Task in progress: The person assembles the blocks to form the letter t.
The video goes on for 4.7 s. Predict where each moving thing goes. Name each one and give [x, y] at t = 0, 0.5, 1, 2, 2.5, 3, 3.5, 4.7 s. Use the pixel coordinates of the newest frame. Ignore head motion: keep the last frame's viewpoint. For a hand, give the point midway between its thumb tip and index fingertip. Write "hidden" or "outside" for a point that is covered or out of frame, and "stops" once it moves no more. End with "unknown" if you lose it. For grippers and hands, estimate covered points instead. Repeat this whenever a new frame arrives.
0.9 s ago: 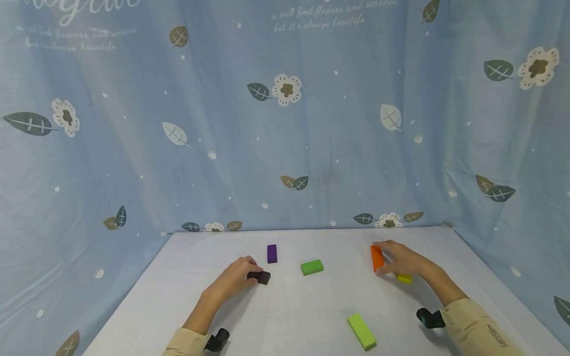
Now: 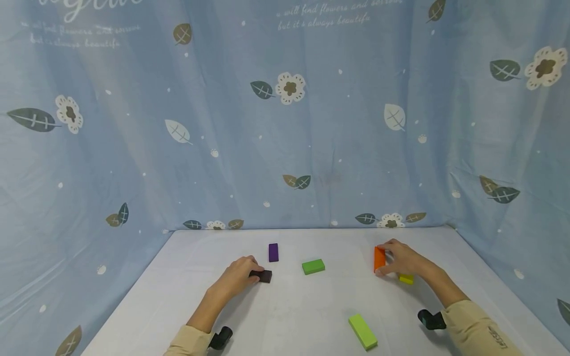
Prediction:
orange block: [379, 259] [379, 259] [379, 259] [367, 256] [362, 258] [355, 261] [349, 264] [329, 273]
right hand: [377, 264] [377, 264] [375, 263] [363, 260] [358, 261] [352, 265] [346, 269] [324, 277]

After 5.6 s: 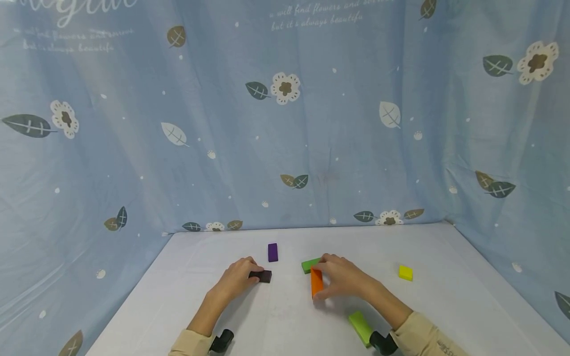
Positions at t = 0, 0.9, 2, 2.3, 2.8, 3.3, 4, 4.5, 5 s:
orange block: [317, 283] [309, 291] stops
right hand: [312, 287] [304, 296] [301, 297] [301, 297] [300, 299] [300, 300] [301, 304] stops

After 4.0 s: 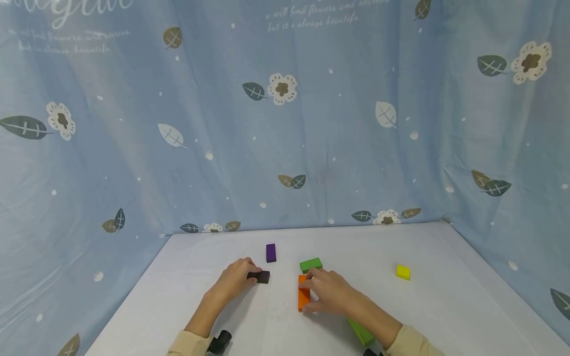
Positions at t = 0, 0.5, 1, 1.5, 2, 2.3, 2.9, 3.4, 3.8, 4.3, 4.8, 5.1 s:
dark brown block: [258, 277] [259, 277] [262, 276] [267, 273] [275, 272] [280, 271] [286, 269] [291, 269] [293, 269] stops
left hand: [255, 279] [255, 279] [258, 278] [263, 276] [271, 274] [276, 274] [283, 272] [287, 273] stops

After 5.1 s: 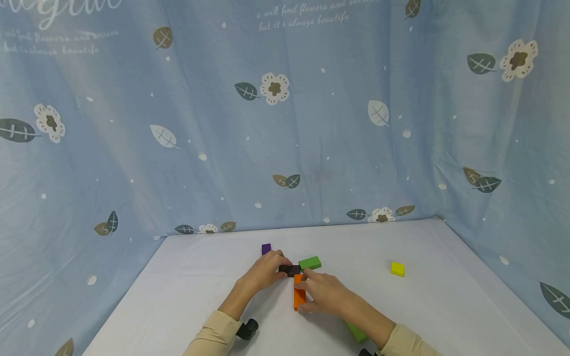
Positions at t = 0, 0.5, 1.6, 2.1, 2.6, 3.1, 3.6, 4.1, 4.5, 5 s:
left hand: [287, 273] [286, 274] [294, 297] stops
right hand: [294, 304] [295, 304] [295, 304] [295, 298] [308, 262] [314, 263] [314, 264] stops

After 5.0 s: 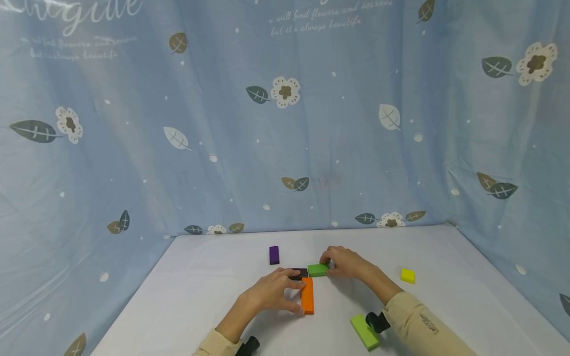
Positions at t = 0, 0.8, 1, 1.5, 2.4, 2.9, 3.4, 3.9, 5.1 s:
right hand: [323, 273] [323, 276] [323, 277] [323, 278] [322, 280] [322, 279] [318, 275] [309, 266] [283, 257]

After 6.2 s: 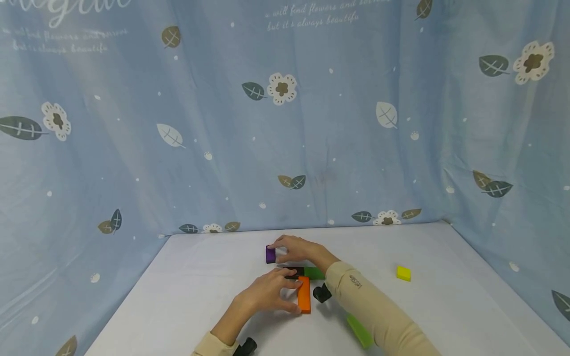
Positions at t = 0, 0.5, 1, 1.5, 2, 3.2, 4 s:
purple block: [271, 254] [271, 256] [271, 257] [271, 257] [272, 256] [283, 251] [284, 254]
right hand: [270, 258] [270, 262] [269, 261] [269, 261] [270, 259] [281, 254] [283, 258]

